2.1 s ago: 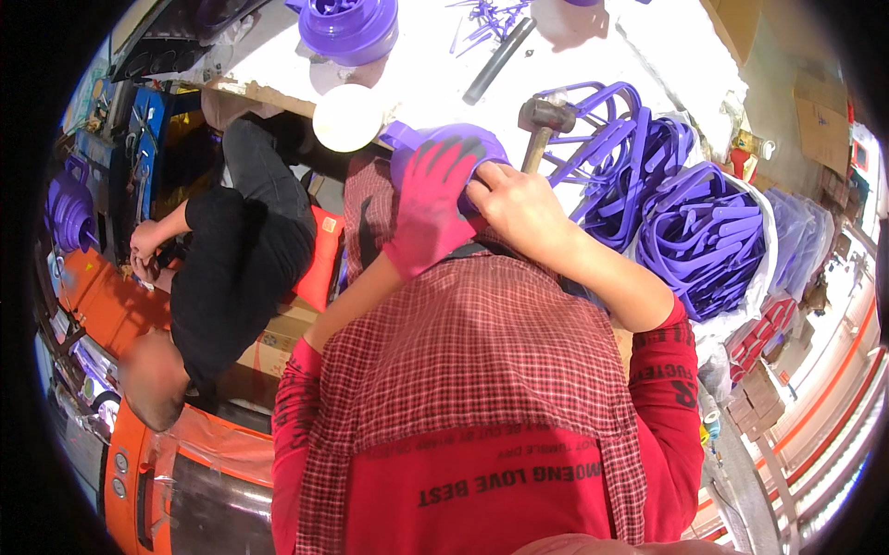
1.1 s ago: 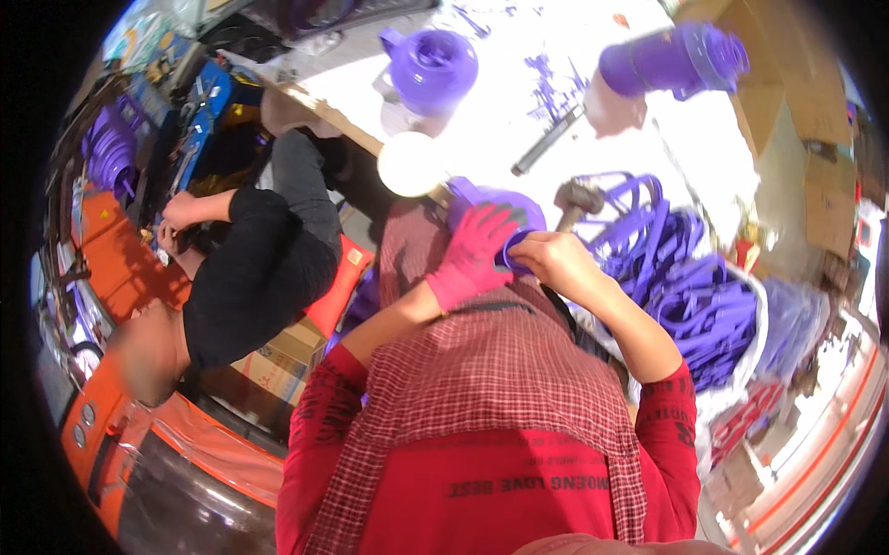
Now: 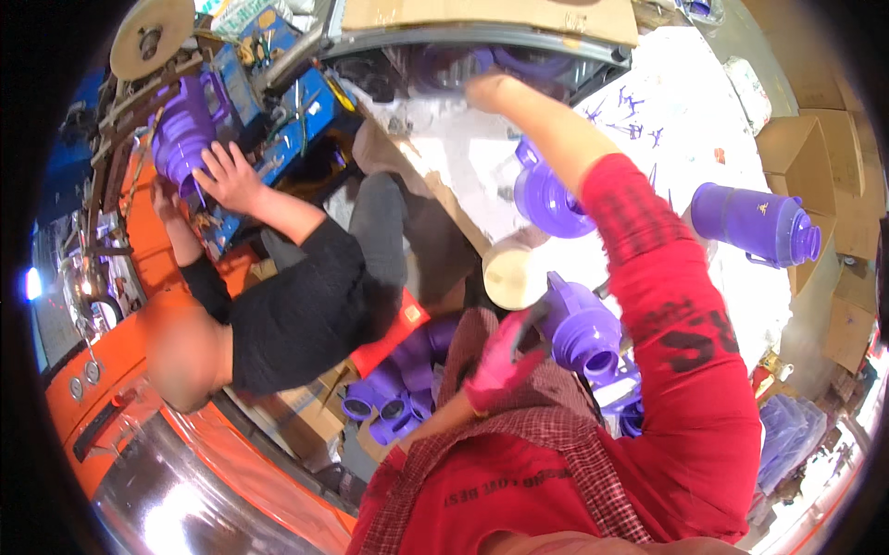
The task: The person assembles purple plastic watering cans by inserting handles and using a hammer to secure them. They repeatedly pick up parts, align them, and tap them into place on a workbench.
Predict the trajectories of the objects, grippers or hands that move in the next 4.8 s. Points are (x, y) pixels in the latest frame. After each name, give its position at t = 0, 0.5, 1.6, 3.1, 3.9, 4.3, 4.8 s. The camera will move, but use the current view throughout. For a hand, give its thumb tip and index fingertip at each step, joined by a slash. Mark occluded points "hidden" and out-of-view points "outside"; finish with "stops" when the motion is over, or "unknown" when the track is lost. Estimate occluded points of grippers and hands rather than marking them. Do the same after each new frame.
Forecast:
wooden-handled hammer: (634, 336) (634, 336) (634, 336) (681, 397) (647, 377) (627, 302) (631, 312)
cream plastic cylinder: (514, 276) (514, 276) (514, 276) (614, 379) (609, 372) (624, 394) (507, 256)
translucent purple ring: (453, 67) (597, 372) (576, 338) hidden hidden hidden (585, 341)
left hand: (547, 349)/(541, 304) (560, 406)/(580, 347) (533, 344)/(578, 306) (584, 395)/(640, 355) (581, 391)/(618, 327) (600, 421)/(647, 368) (520, 281)/(516, 230)
right hand: (479, 104)/(476, 102) (616, 394)/(631, 352) (566, 371)/(610, 340) (653, 410)/(663, 394) (623, 385)/(635, 370) (619, 323)/(629, 307) outside

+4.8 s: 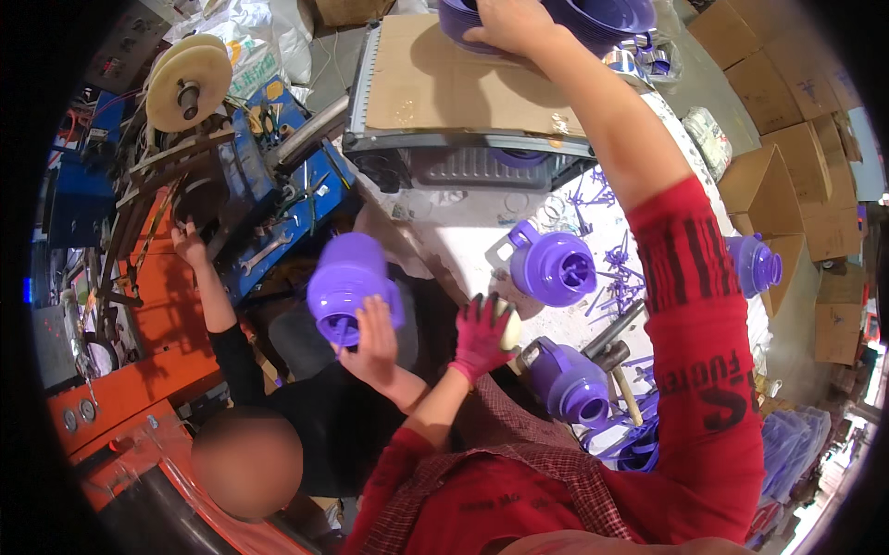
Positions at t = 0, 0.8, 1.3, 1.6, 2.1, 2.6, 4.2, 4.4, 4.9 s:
purple thermos shell with side handle: (567, 382) (567, 382) (567, 382) (567, 382) (567, 382) (567, 382) (582, 392) stops
purple thermos shell with side handle: (351, 287) (351, 287) (561, 270) (531, 244) stops
short stack of purple rings: (479, 22) (598, 115) (457, 200) (449, 167) (457, 150) stops
clear plastic bag of parts: hidden hidden hidden hidden hidden (625, 477) (561, 505) (554, 510) (557, 515)
left hand: (515, 349)/(509, 306) (492, 270)/(454, 216) (554, 285)/(557, 239) (561, 285)/(569, 230) (566, 287)/(572, 234) (501, 269)/(482, 208) (551, 397)/(596, 388) stops
right hand: (473, 38)/outside (579, 147)/(584, 123) (496, 235)/(492, 229) (478, 190)/(474, 186) (509, 178)/(504, 146) (570, 213)/(563, 174) (560, 539)/(558, 539) (569, 509)/(572, 504) (540, 498)/(537, 498)

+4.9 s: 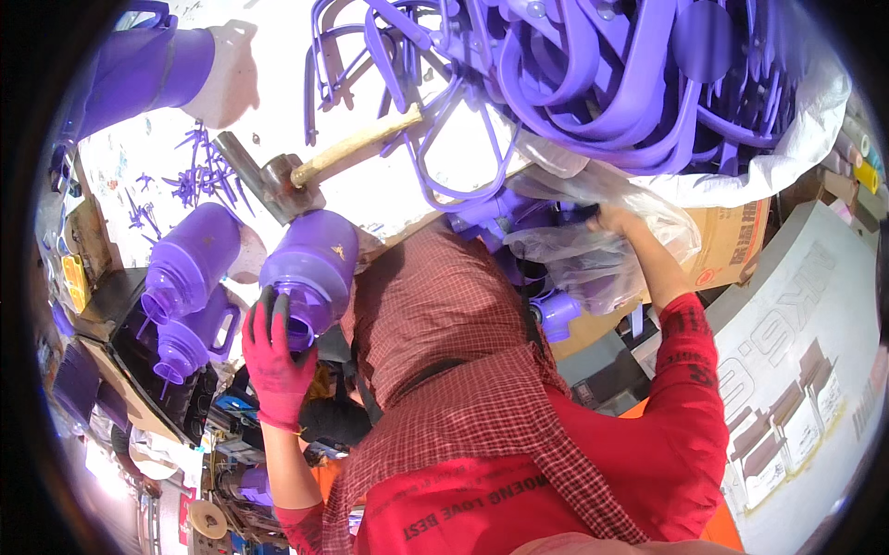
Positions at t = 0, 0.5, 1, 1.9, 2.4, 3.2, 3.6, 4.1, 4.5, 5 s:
purple thermos shell with side handle: (308, 273) (304, 275) (298, 291) (275, 344) (218, 344) (264, 358) (251, 362) (269, 400) (269, 402) (251, 407)
translucent purple ring: (300, 287) (295, 293) (259, 354) (262, 432) (215, 441) (247, 438) (235, 439) (253, 445) (253, 445) (231, 466)
purple thermos base section: hidden hidden (494, 213) (254, 237) (151, 274) (258, 290) (259, 278) (308, 323) (302, 324) (287, 299)
purple U-shaped carry handle: hidden hidden hidden hidden hidden hidden (392, 313) (449, 174) (431, 188) (315, 192)
clear plastic bag of parts: (600, 243) (564, 245) stops
left hand: (304, 345)/(281, 295) (290, 355)/(252, 315) (260, 385)/(242, 359) (265, 393)/(270, 366) (217, 420)/(210, 383) (249, 421)/(237, 382) (260, 445)/(215, 406) (242, 478)/(217, 454) (255, 485)/(223, 459) (242, 467)/(221, 451)
right hand: (584, 221)/(587, 219) (525, 213)/(538, 211) (522, 222)/(530, 215) (391, 363)/(406, 303) (282, 276)/(325, 211) (320, 250)/(309, 187) (314, 198)/(365, 208) (436, 144)/(426, 135) (417, 147)/(410, 142) (312, 274)/(317, 236)

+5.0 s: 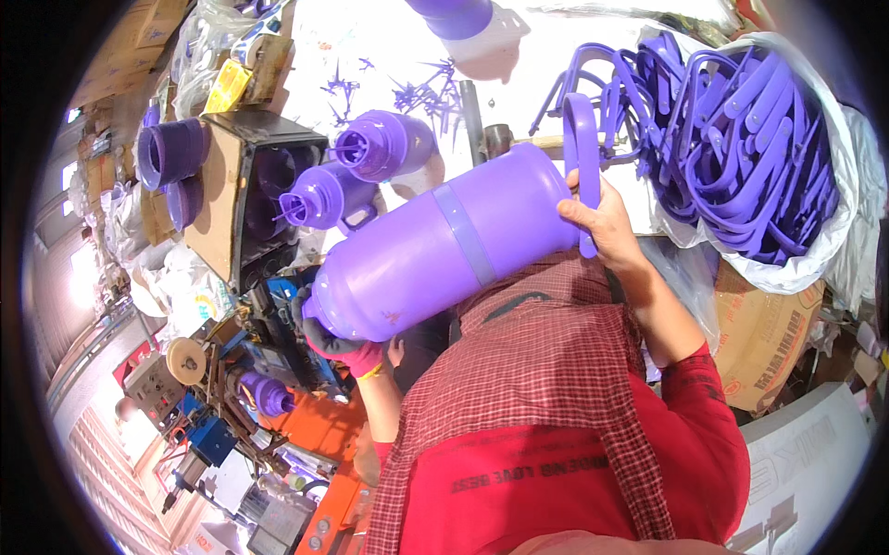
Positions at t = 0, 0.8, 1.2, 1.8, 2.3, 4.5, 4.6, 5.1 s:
purple thermos shell with side handle: (389, 271) (403, 279) (490, 256) (490, 263) (557, 223) (484, 8) stops
purple thermos shell with side handle: (385, 146) (385, 146) (385, 146) (385, 146) (385, 146) (393, 157) (419, 189) (464, 209)
long dark metal blade: (472, 121) (472, 121) (472, 121) (472, 121) (472, 121) (472, 121) (472, 121) (494, 102)
translucent purple ring: (340, 298) (355, 314) (484, 273) (487, 273) (550, 231) outside stops
purple thermos base section: (517, 205) (513, 197) (499, 211) hidden hidden (474, 54) stops
purple U-shaped carry handle: (582, 160) (650, 124) (691, 94) (447, 143) (430, 162) hidden hidden hidden
left hand: (324, 317)/(305, 294) (353, 339)/(330, 318) (461, 304)/(446, 247) (425, 245)/(423, 218) (456, 257)/(440, 216) (353, 285)/(318, 277) (432, 230)/(369, 222) (489, 221)/(427, 207)
right hand: (555, 199)/(556, 185) (626, 158)/(619, 152) (684, 138)/(628, 79) (491, 180)/(475, 182) (513, 176)/(503, 167) (394, 177)/(355, 142) (427, 212)/(389, 175) (483, 89)/(499, 70)

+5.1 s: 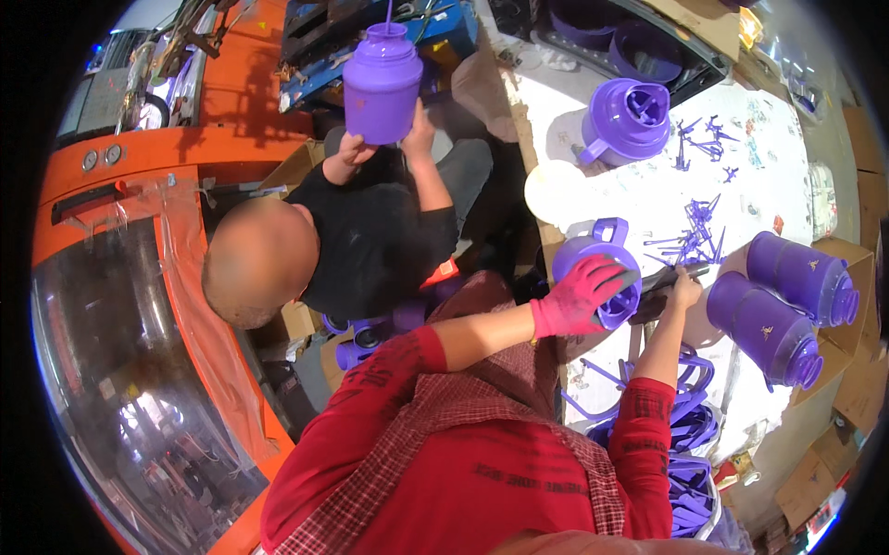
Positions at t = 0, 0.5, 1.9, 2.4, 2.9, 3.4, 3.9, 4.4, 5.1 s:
purple thermos shell with side handle: (597, 277) (603, 273) (636, 273) (604, 297) (625, 288) (628, 302) (580, 309) (593, 300) (594, 301)
long dark metal blade: (670, 276) (678, 402) hidden (689, 303) stops
left hand: (602, 325)/(627, 272) (604, 316)/(622, 261) (612, 335)/(639, 291) (603, 356)/(622, 288) (651, 364)/(677, 315) (647, 378)/(676, 341) (588, 355)/(612, 312) (587, 352)/(610, 311) (582, 362)/(600, 345)
right hand: (682, 267)/(694, 280) (691, 493)/(698, 452) (679, 201)/(685, 186) (676, 162)/(676, 163) (675, 352)/(668, 336) (665, 362)/(661, 354) (592, 360)/(587, 341) (684, 104)/(677, 99) (662, 88)/(662, 87)

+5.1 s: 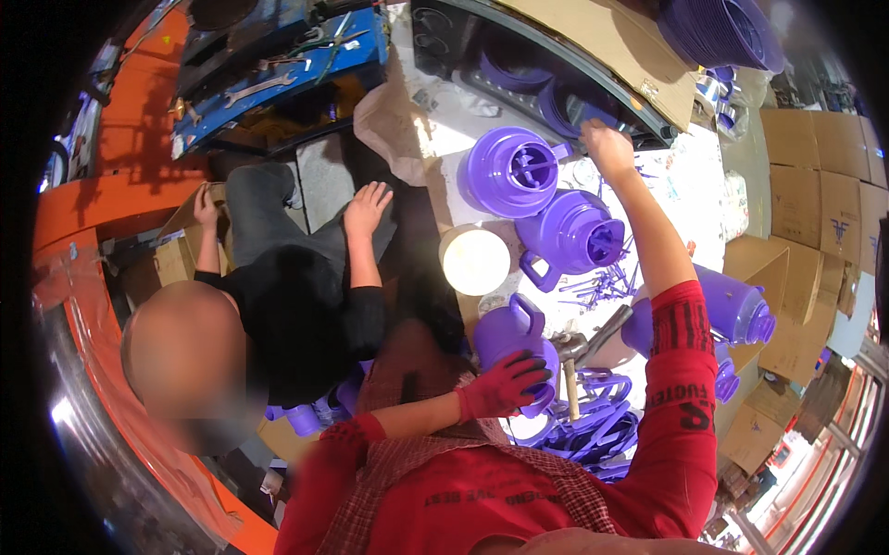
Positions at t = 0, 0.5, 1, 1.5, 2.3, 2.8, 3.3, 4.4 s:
purple thermos shell with side handle: (517, 355) (532, 377) (528, 373) (523, 367) (527, 366) (527, 366) (531, 368) (568, 405)
wooden-handled hammer: (568, 358) (568, 358) (568, 358) (568, 358) (568, 358) (606, 394) (630, 529) (559, 351)
cream plastic cylinder: (475, 261) (475, 261) (475, 261) (475, 261) (475, 261) (500, 318) (547, 402) (537, 381)
translucent purple ring: (576, 108) (636, 318) (531, 377) (523, 369) stops
left hand: (513, 411)/(529, 397) (506, 424)/(512, 345) (495, 398)/(535, 341) (481, 382)/(526, 336) (486, 350)/(506, 291) (490, 339)/(518, 270) (512, 417)/(579, 375) (502, 413)/(564, 359)
right hand: (589, 135)/(589, 133) (669, 347)/(662, 348) (531, 404)/(547, 384) (505, 396)/(545, 378) (540, 389)/(572, 376) (583, 401)/(588, 396) (587, 491)/(598, 479) (555, 377)/(565, 367)

